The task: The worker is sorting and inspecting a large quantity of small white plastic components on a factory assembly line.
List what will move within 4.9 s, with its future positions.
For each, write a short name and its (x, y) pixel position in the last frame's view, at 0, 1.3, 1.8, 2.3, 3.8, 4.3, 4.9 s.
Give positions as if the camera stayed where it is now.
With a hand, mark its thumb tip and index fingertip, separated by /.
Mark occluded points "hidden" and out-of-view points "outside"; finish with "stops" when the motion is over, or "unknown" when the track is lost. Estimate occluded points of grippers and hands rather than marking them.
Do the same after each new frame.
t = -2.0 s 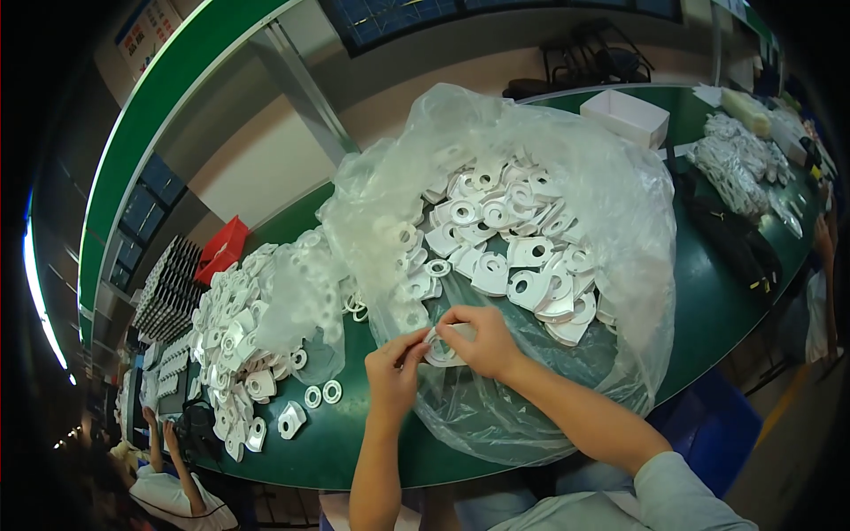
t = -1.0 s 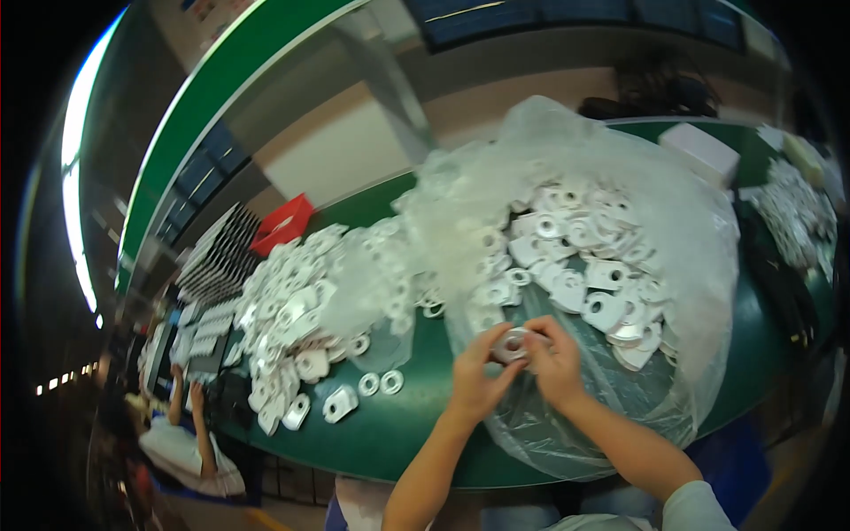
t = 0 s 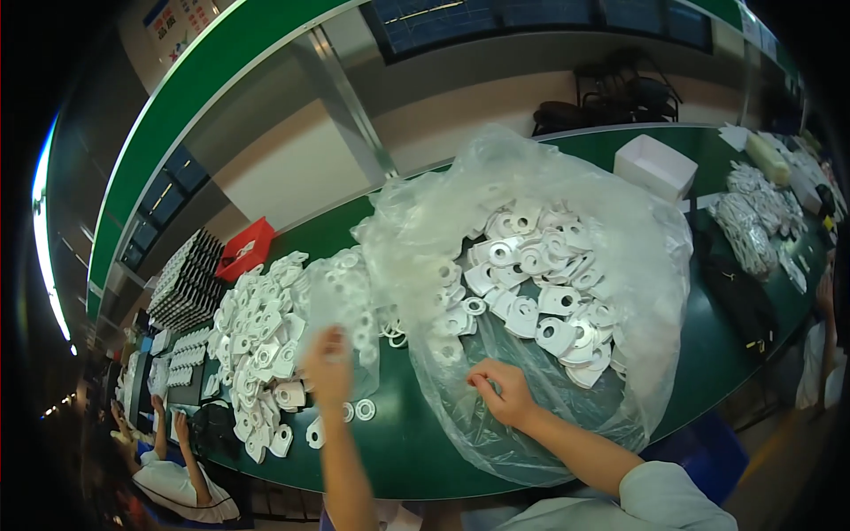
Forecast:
white plastic housing with round hole: (521, 316) (500, 309) (449, 373) (454, 371) (435, 368) (428, 356) (432, 354)
round white plastic insert: (474, 307) (413, 361) (429, 368) (442, 370) (428, 359) (423, 346) (427, 345)
thin white plastic ring: hidden hidden hidden hidden (387, 353) (408, 340) (425, 345)
left hand: (346, 343)/(340, 329) (414, 377)/(410, 367) (426, 378)/(423, 367) (442, 387)/(439, 377) (376, 353)/(375, 347) (398, 352)/(403, 351) (409, 354)/(416, 357)
right hand: (479, 377)/(474, 379) (520, 317)/(522, 306) (473, 387)/(461, 376) (468, 392)/(462, 380) (431, 367)/(428, 360) (431, 367)/(423, 348) (433, 364)/(426, 348)

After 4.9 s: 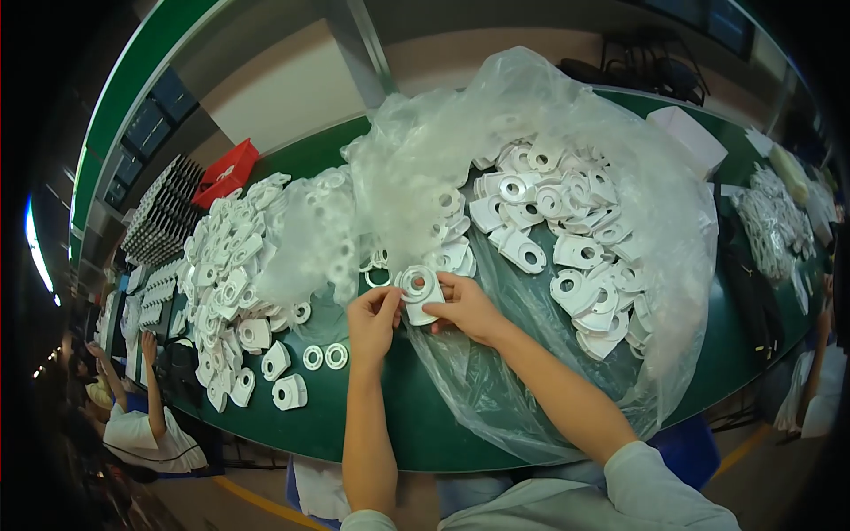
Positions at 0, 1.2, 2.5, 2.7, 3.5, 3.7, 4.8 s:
white plastic housing with round hole: (422, 295) (418, 300) (435, 314) (436, 317) (401, 327) (243, 304) (239, 291)
white plastic housing with round hole: (522, 252) (522, 252) (522, 252) (522, 252) (522, 252) (522, 252) (509, 236)
left hand: (396, 292)/(403, 296) (397, 284)/(400, 279) (422, 298)/(426, 288) (418, 298)/(420, 287) (373, 317)/(375, 304) (224, 304)/(231, 303) (341, 361)/(331, 354)
right hand: (423, 306)/(416, 287) (421, 302)/(415, 286) (433, 287)/(432, 303) (432, 282)/(436, 305) (448, 271)/(434, 292) (436, 281)/(426, 300) (516, 235)/(513, 222)

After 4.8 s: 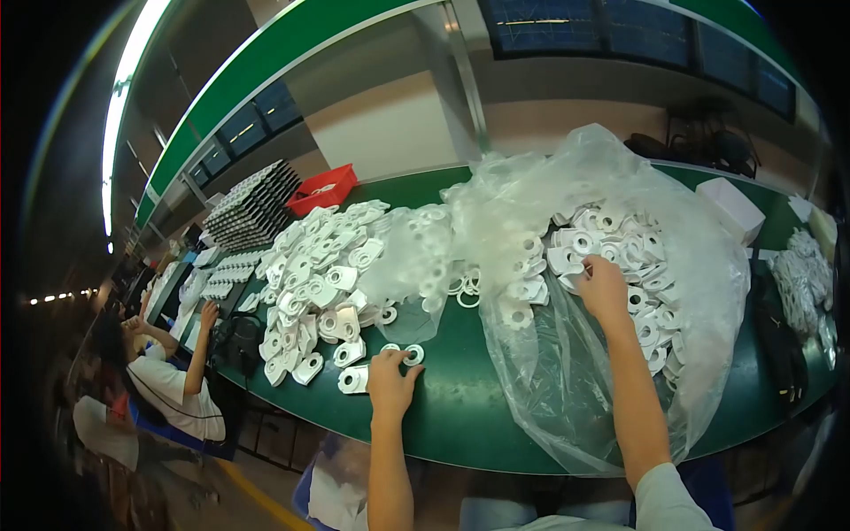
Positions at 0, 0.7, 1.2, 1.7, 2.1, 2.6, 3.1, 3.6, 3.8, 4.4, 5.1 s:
white plastic housing with round hole: (576, 279) (497, 315) (496, 326) (510, 318) (512, 318) (513, 319) (511, 320) (507, 321) (511, 321) (511, 321) (495, 325)
round white plastic insert: (413, 354) (485, 308) (491, 317) (506, 309) (507, 309) (507, 308) (506, 309) (502, 310) (505, 312) (506, 312) (492, 314)
thin white plastic ring: hidden hidden hidden (466, 300) (457, 297) (444, 293) (436, 299) (428, 305) (463, 316) (462, 317) (478, 303)
left hand: (413, 365)/(405, 357) (475, 331)/(483, 314) (457, 319)/(458, 302) (460, 307)/(453, 298) (485, 317)/(478, 308) (455, 296)/(450, 285) (464, 301)/(455, 297) (438, 293)/(433, 300) (457, 296)/(458, 299) (461, 313)/(465, 304) (462, 307)/(466, 298)
right hand: (581, 279)/(580, 270) (505, 311)/(500, 306) (498, 318)/(493, 308) (512, 308)/(506, 306) (513, 308)/(507, 306) (512, 308)/(507, 306) (512, 308)/(507, 307) (511, 308)/(505, 305) (510, 310)/(506, 309) (515, 305)/(508, 308) (499, 335)/(492, 309)

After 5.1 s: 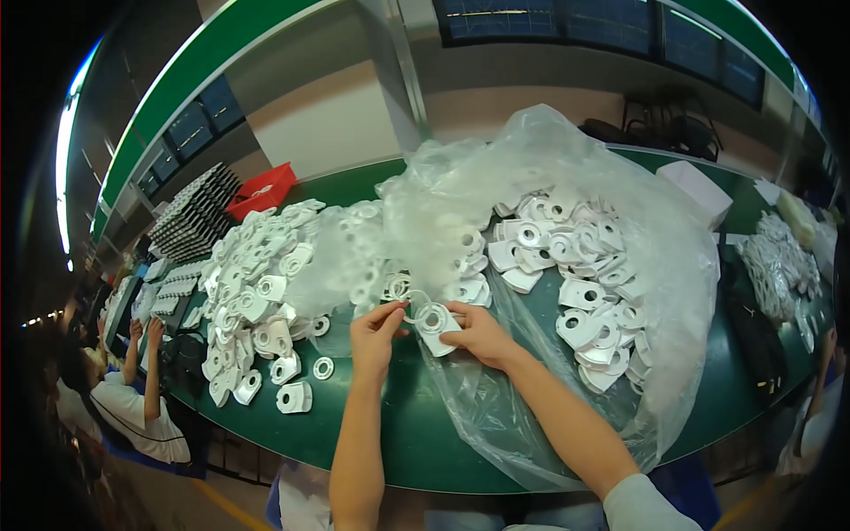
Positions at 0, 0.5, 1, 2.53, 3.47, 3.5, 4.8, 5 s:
white plastic housing with round hole: (437, 329) (438, 333) (438, 334) (414, 325) hidden hidden hidden hidden
thin white plastic ring: (416, 307) (427, 322) (429, 323) hidden hidden hidden hidden hidden
left hand: (398, 312)/(402, 302) (412, 321)/(416, 308) (417, 319)/(419, 308) (406, 321)/(406, 312) (396, 317)/(398, 314) (397, 318)/(397, 314) (389, 306)/(382, 286) (458, 329)/(461, 314)
right hand: (441, 341)/(432, 311) (441, 343)/(430, 314) (438, 340)/(432, 315) (418, 319)/(414, 325) (412, 315)/(416, 330) (412, 315)/(416, 330) (453, 305)/(443, 316) (501, 278)/(493, 276)

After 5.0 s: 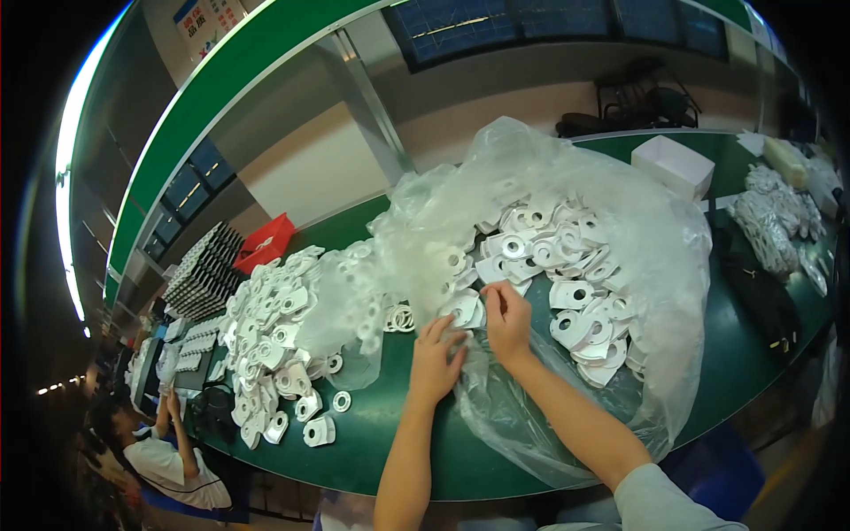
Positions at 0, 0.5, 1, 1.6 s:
white plastic housing with round hole: (518, 284) (494, 290) (488, 288) (435, 348)
round white plastic insert: (333, 362) (338, 361) (343, 361) (380, 338)
left hand: (460, 347)/(460, 333) (343, 363)/(336, 356) (349, 360)/(339, 354) (369, 337)/(371, 331)
right hand: (491, 294)/(484, 293) (491, 310)/(496, 288) (490, 287)/(488, 280) (442, 346)/(439, 323)

